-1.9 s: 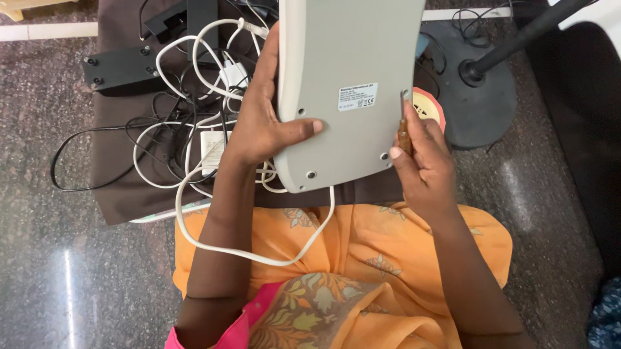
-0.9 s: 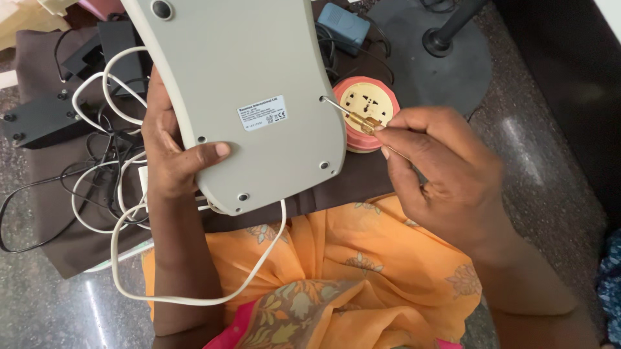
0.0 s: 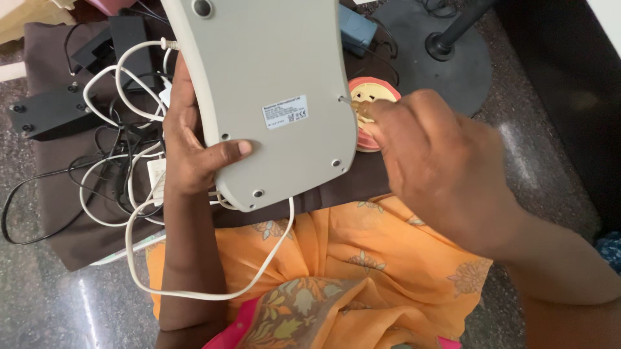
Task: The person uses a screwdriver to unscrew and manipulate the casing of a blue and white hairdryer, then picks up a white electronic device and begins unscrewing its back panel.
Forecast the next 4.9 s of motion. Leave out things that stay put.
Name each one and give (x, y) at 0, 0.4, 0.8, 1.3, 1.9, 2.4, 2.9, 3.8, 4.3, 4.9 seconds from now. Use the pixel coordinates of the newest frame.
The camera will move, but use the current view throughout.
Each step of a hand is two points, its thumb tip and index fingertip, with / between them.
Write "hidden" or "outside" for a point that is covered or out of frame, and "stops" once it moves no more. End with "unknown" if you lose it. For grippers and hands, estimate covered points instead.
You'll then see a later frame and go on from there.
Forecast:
amber-handled screwdriver: (367, 111) (361, 107) (372, 99) (379, 98) (370, 104) (382, 95) (375, 98) (374, 99) (408, 101) (359, 93)
left hand: (247, 149)/(207, 47) (243, 147)/(214, 52) (244, 147)/(205, 46) (244, 142)/(205, 44) (244, 142)/(202, 47) (246, 144)/(201, 44) (247, 144)/(202, 46) (246, 148)/(207, 48) (239, 141)/(203, 42) (243, 146)/(215, 62)
right hand: (380, 125)/(372, 107) (378, 138)/(370, 122) (370, 118)/(398, 95) (394, 118)/(402, 87) (400, 133)/(380, 111) (379, 115)/(435, 111) (414, 118)/(393, 94) (389, 125)/(395, 105) (439, 103)/(462, 116) (379, 118)/(358, 110)

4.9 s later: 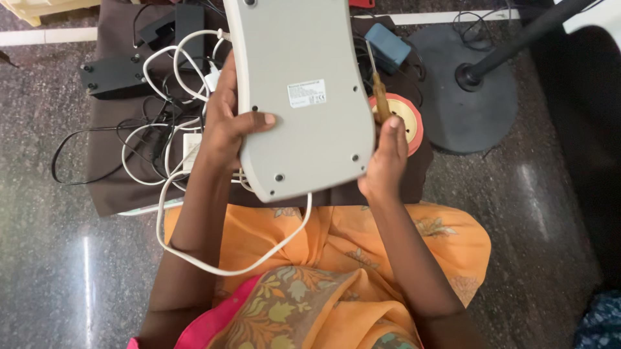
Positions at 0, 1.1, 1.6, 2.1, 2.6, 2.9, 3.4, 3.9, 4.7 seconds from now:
grey-white electronic device: (299, 87) (298, 106) (299, 105) (304, 106) (303, 103) (299, 101) (278, 68) (265, 69) (206, 49)
amber-handled screwdriver: (380, 95) (363, 117) (366, 114) (369, 116) (370, 115) (367, 113) (358, 82) (383, 67) hidden
left hand: (268, 126)/(253, 46) (271, 114)/(242, 71) (203, 221)/(203, 197) (204, 161)/(204, 130) (268, 56)/(278, 80) (260, 54)/(271, 70) (228, 33)/(236, 29) (225, 50)/(211, 30) (119, 34)/(107, 15)
right hand: (396, 121)/(378, 112) (378, 139)/(367, 138) (380, 139)/(372, 135) (382, 137)/(375, 134) (382, 138)/(373, 133) (381, 137)/(372, 130) (371, 106)/(364, 99) (391, 96)/(382, 95) (279, 171)/(282, 157)

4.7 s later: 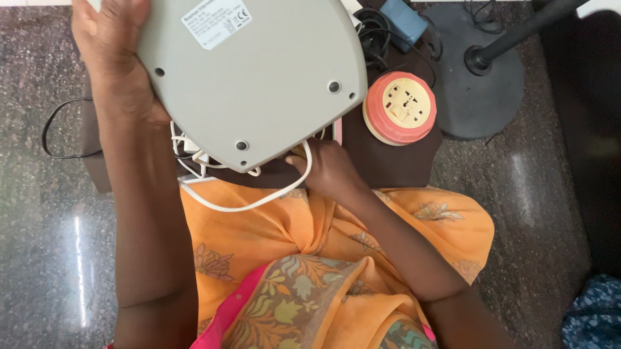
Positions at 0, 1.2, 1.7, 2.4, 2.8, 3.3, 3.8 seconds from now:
grey-white electronic device: (228, 24) (280, 54) (299, 60) (312, 62) stops
amber-handled screwdriver: hidden hidden (386, 159) (424, 144) (352, 122) (316, 113) (294, 107)
left hand: (137, 0)/outside (237, 30)/(210, 2) (264, 35)/(239, 11) (277, 43)/(261, 8) (277, 47)/(262, 3) stops
right hand: (289, 160)/(293, 145) (339, 168)/(338, 167) (370, 163)/(369, 150) (458, 152)/(477, 132) (368, 139)/(380, 124) (331, 131)/(337, 120) (307, 134)/(311, 116)

